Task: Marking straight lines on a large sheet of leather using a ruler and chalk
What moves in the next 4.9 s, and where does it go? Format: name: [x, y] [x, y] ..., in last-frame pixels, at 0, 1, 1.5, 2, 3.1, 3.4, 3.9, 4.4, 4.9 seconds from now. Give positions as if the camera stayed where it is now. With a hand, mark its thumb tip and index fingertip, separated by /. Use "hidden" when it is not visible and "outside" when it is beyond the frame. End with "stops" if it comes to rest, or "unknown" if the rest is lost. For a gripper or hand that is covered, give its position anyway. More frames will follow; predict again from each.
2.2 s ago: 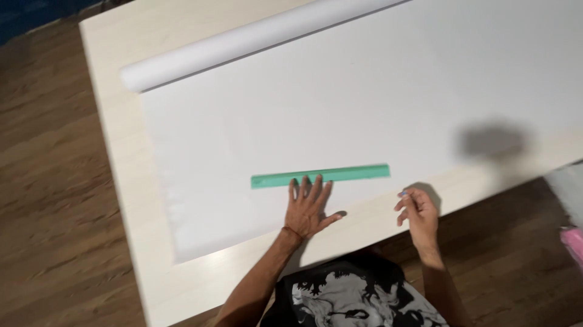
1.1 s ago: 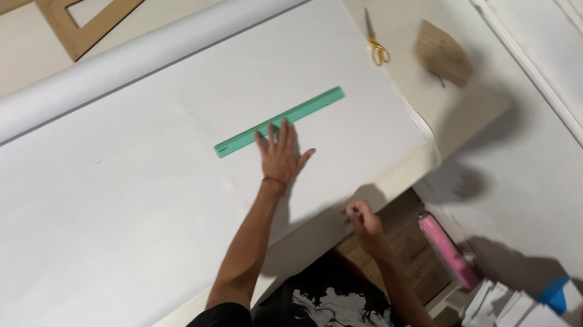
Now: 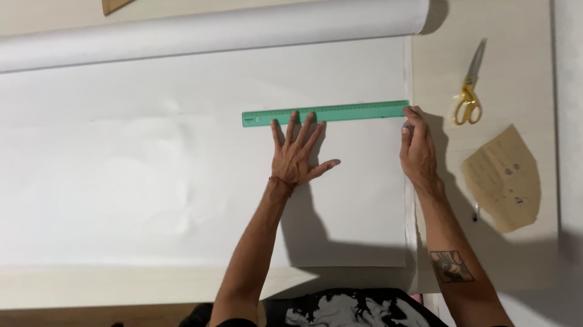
green plastic ruler: [325, 114] [327, 110] [328, 114] [329, 113] [289, 142] [232, 129] [201, 118] stops
blue and white marking pen: [404, 130] [404, 116] hidden hidden [426, 157] [403, 187] [344, 193] [329, 172] [286, 152]
left hand: [339, 165]/[325, 122] [341, 162]/[326, 119] [337, 167]/[326, 126] [336, 165]/[326, 125] [298, 188]/[288, 150] [244, 174]/[229, 138] [219, 167]/[204, 126] stops
right hand: [405, 127]/[404, 121] [405, 115]/[407, 111] [268, 109]/[274, 109] [270, 108]/[276, 109] [426, 157]/[429, 154] [401, 189]/[410, 182] [344, 193]/[348, 189] [327, 171]/[331, 167] [284, 153]/[287, 149]

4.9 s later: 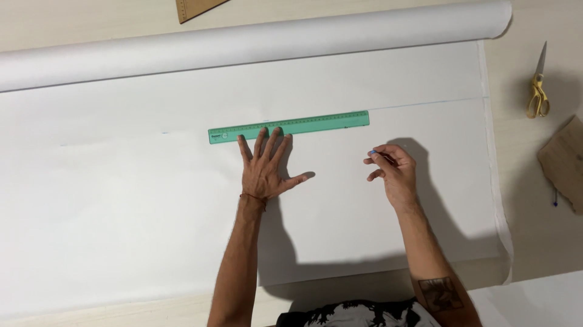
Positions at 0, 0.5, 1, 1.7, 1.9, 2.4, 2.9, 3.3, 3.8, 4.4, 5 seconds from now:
green plastic ruler: [289, 127] [289, 127] [289, 127] [289, 126] [289, 125] [289, 128] [288, 126] [291, 126] [253, 158] [220, 139] [220, 138]
blue and white marking pen: [377, 154] [363, 151] [362, 154] [355, 154] [351, 153] [278, 118] [328, 138] [368, 154] [419, 174] [373, 208] [338, 193]
left hand: [311, 178]/[292, 136] [311, 180]/[290, 136] [311, 179]/[291, 135] [312, 178]/[292, 134] [312, 178]/[292, 135] [310, 180]/[291, 137] [309, 178]/[289, 138] [312, 178]/[292, 135] [272, 204]/[253, 167] [239, 186]/[224, 147] [240, 188]/[223, 145]
right hand: [375, 155]/[376, 151] [361, 151]/[362, 148] [360, 156]/[360, 151] [353, 156]/[353, 151] [348, 155]/[349, 151] [272, 120]/[273, 116] [275, 121]/[277, 119] [379, 106]/[381, 106] [413, 171]/[416, 166] [371, 206]/[373, 202] [337, 192]/[339, 187]

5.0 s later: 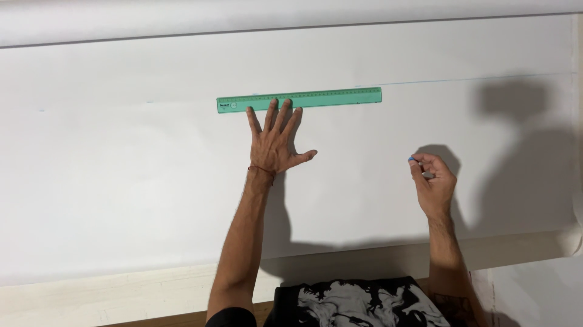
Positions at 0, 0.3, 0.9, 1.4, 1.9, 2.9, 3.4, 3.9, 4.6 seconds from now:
green plastic ruler: [300, 100] [298, 99] [297, 99] [294, 101] [292, 102] [234, 141] [186, 117] [178, 116] [181, 112]
blue and white marking pen: [415, 163] [407, 163] [365, 127] [251, 93] [308, 115] [416, 158] [354, 199] [333, 202] [297, 171]
left hand: [317, 153]/[301, 108] [317, 154]/[301, 108] [315, 153]/[299, 108] [310, 155]/[295, 114] [309, 154]/[292, 115] [251, 187]/[232, 151] [200, 162]/[185, 124] [200, 165]/[181, 124] [205, 162]/[186, 120]
right hand: [414, 161]/[416, 157] [404, 162]/[406, 156] [360, 125]/[362, 118] [247, 95]/[252, 93] [253, 97]/[259, 98] [415, 159]/[417, 156] [352, 199]/[355, 200] [329, 202]/[332, 200] [295, 171]/[299, 165]

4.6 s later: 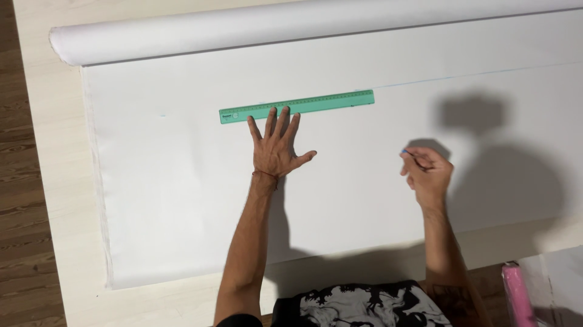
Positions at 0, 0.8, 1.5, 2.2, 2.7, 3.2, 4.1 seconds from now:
green plastic ruler: [297, 106] [297, 107] [298, 108] [217, 129] [197, 120] stops
blue and white marking pen: [407, 154] [406, 117] [404, 86] [391, 172] [351, 179] [342, 174] [188, 116]
left hand: [317, 153]/[299, 115] [314, 152]/[298, 116] [317, 154]/[300, 116] [232, 170]/[215, 139] [215, 163]/[198, 129] [219, 163]/[202, 128] [219, 164]/[203, 129]
right hand: [405, 155]/[408, 149] [258, 104]/[265, 103] [399, 86]/[402, 83] [391, 172]/[391, 170] [352, 180]/[352, 183] [341, 176]/[343, 172] [179, 119]/[181, 115]

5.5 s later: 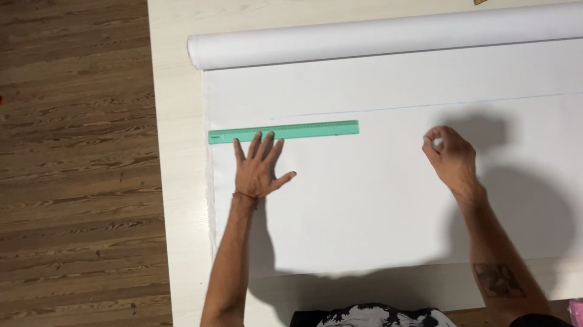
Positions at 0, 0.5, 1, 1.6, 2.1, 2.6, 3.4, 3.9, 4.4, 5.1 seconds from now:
green plastic ruler: [283, 132] [265, 127] [266, 126] [264, 126] [263, 128] [262, 128] [266, 126] [271, 135] [343, 198] [359, 220]
blue and white marking pen: [429, 140] [411, 147] [385, 144] [327, 112] [325, 114] [288, 115] [299, 170] [307, 209] [376, 231] [447, 278]
left hand: [295, 174]/[283, 141] [279, 169]/[265, 136] [280, 169]/[265, 135] [278, 169]/[264, 135] [277, 170]/[263, 136] [276, 170]/[262, 136] [275, 171]/[263, 142] [280, 167]/[270, 144] [343, 231]/[340, 210] [335, 235]/[340, 218]
right hand: [424, 140]/[430, 136] [408, 150]/[411, 146] [381, 144]/[384, 140] [324, 110]/[326, 110] [323, 114]/[329, 115] [287, 115]/[294, 117] [203, 121]/[207, 122] [297, 211]/[296, 208] [378, 232]/[376, 229] [446, 282]/[445, 271]

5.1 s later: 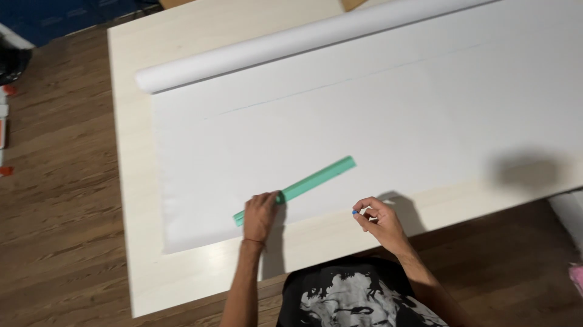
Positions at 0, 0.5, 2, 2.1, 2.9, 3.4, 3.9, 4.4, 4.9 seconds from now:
green plastic ruler: [295, 191] [284, 172] [480, 106] [486, 102] [521, 84] stops
blue and white marking pen: [358, 213] [427, 205] [545, 140] [552, 128] [562, 90] stops
left hand: [277, 207]/[278, 191] [273, 192]/[270, 179] [490, 130]/[474, 114] [494, 126]/[478, 109] [523, 113]/[506, 95] stops
right hand: [357, 216]/[356, 208] [424, 208]/[420, 201] [544, 142]/[539, 139] [548, 130]/[544, 126] [561, 88]/[560, 89] stops

